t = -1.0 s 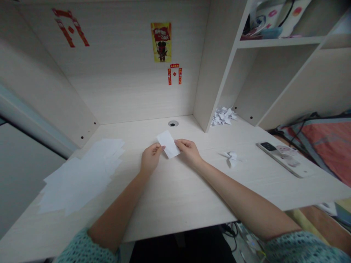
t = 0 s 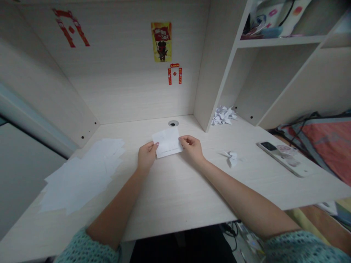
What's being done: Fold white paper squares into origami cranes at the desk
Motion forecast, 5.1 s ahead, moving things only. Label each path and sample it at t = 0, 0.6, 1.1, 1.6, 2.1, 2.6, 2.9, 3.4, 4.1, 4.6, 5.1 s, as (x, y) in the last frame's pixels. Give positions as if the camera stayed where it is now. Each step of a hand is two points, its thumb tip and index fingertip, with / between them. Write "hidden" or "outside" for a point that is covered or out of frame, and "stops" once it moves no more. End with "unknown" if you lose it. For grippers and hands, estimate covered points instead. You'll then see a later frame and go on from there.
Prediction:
white paper square: (167, 142) (166, 144) (166, 144) (167, 140) (169, 141) (168, 143) (168, 144) (168, 148) (171, 149) (169, 146) (168, 143)
left hand: (160, 144)/(162, 144) (158, 144)/(160, 143) (159, 145)/(161, 144) (157, 144)/(159, 143) (157, 139)/(162, 137) (167, 146)/(164, 142) (167, 145)/(165, 143) (166, 145)/(163, 138) (168, 148)/(167, 143) (165, 145)/(162, 140) (170, 148)/(166, 141)
right hand: (180, 139)/(179, 141) (179, 145)/(171, 141) (174, 147)/(171, 143) (174, 146)/(174, 146) (178, 139)/(177, 139) (177, 141)/(182, 138) (177, 141)/(181, 137) (173, 145)/(176, 138) (174, 144)/(176, 137) (169, 149)/(172, 154) (172, 146)/(172, 149)

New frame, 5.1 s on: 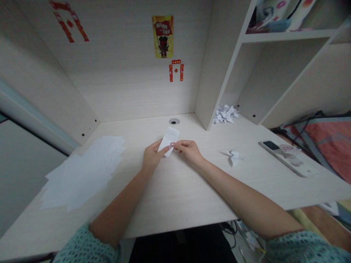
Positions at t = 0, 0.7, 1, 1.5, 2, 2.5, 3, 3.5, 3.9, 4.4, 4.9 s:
left hand: (171, 146)/(167, 139) (173, 151)/(171, 146) (171, 147)/(166, 139) (169, 146)/(168, 146) (156, 138)/(156, 138) (156, 140)/(157, 138) (163, 141)/(163, 145) (161, 141)/(160, 140) (166, 144)/(164, 137) (169, 144)/(171, 143) (165, 143)/(165, 142)
right hand: (173, 144)/(173, 147) (189, 131)/(187, 133) (175, 141)/(177, 144) (174, 141)/(173, 140) (171, 145)/(172, 145) (174, 142)/(173, 139) (173, 143)/(171, 144) (170, 148)/(168, 150) (175, 142)/(174, 144) (170, 147)/(172, 149) (180, 136)/(180, 138)

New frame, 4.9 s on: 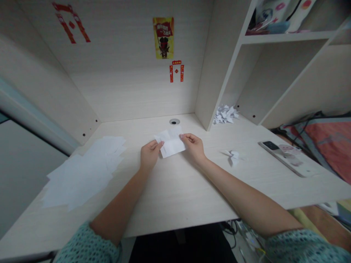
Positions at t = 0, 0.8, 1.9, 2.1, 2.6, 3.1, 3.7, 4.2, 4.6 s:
left hand: (165, 143)/(166, 142) (164, 143)/(162, 138) (162, 140)/(160, 135) (160, 140)/(157, 134) (161, 141)/(158, 136) (161, 141)/(158, 137) (171, 147)/(165, 134) (166, 143)/(161, 136) (164, 141)/(163, 137)
right hand: (181, 136)/(180, 138) (178, 140)/(183, 135) (181, 138)/(180, 135) (182, 136)/(180, 130) (178, 139)/(178, 133) (179, 138)/(179, 133) (185, 134)/(182, 131) (171, 149)/(176, 137) (172, 147)/(176, 138)

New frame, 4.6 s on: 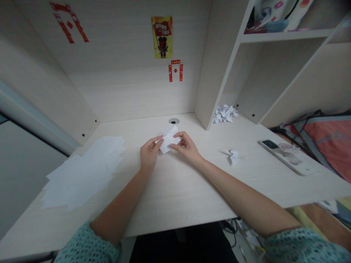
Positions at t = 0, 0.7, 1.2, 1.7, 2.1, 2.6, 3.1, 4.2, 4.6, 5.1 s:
white paper square: (169, 139) (170, 139) (169, 142) (169, 143) (170, 144) stops
left hand: (163, 140)/(163, 137) (166, 144)/(164, 139) (169, 146)/(162, 138) (166, 144)/(165, 137) (165, 143)/(165, 139) (174, 150)/(174, 148) (169, 144)/(171, 144) (167, 143)/(166, 143) (166, 143)/(165, 147) (174, 148)/(173, 149)
right hand: (171, 147)/(175, 138) (173, 143)/(173, 139) (175, 142)/(175, 142) (173, 144)/(172, 143) (172, 144)/(176, 142) (174, 143)/(176, 136) (174, 142)/(173, 142) stops

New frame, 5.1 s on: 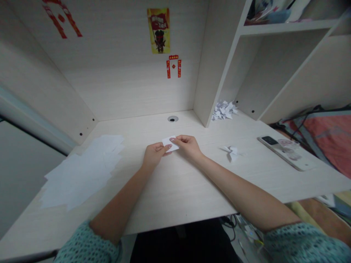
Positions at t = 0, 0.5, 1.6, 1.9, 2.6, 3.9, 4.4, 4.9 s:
white paper square: (171, 144) (170, 145) (165, 136) stops
left hand: (173, 146)/(172, 147) (173, 146)/(172, 144) (169, 143)/(168, 146) (168, 143)/(168, 148) (168, 142)/(169, 145) (161, 140)/(164, 145) (157, 138)/(161, 143) (160, 139)/(162, 144)
right hand: (172, 140)/(172, 142) (172, 142)/(173, 145) (172, 139)/(170, 141) (169, 144)/(169, 147) (174, 138)/(174, 142) (166, 148)/(168, 151) (165, 149)/(168, 152) (169, 143)/(172, 146)

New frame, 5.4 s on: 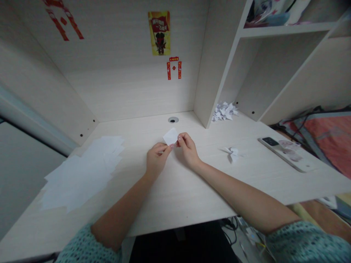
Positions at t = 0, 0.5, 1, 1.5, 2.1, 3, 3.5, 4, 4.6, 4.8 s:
white paper square: (171, 137) (173, 131) (168, 144) (165, 141) (171, 140) (169, 138) stops
left hand: (174, 147)/(175, 152) (164, 141)/(162, 135) (168, 145)/(166, 140) (165, 143)/(163, 139) (172, 146)/(168, 138) (167, 144)/(165, 140) (165, 143)/(164, 140) (167, 143)/(165, 140) (164, 142)/(161, 142) (165, 142)/(162, 143)
right hand: (179, 137)/(178, 141) (183, 134)/(182, 136) (176, 139)/(175, 136) (170, 148)/(168, 142) (175, 140)/(174, 141) stops

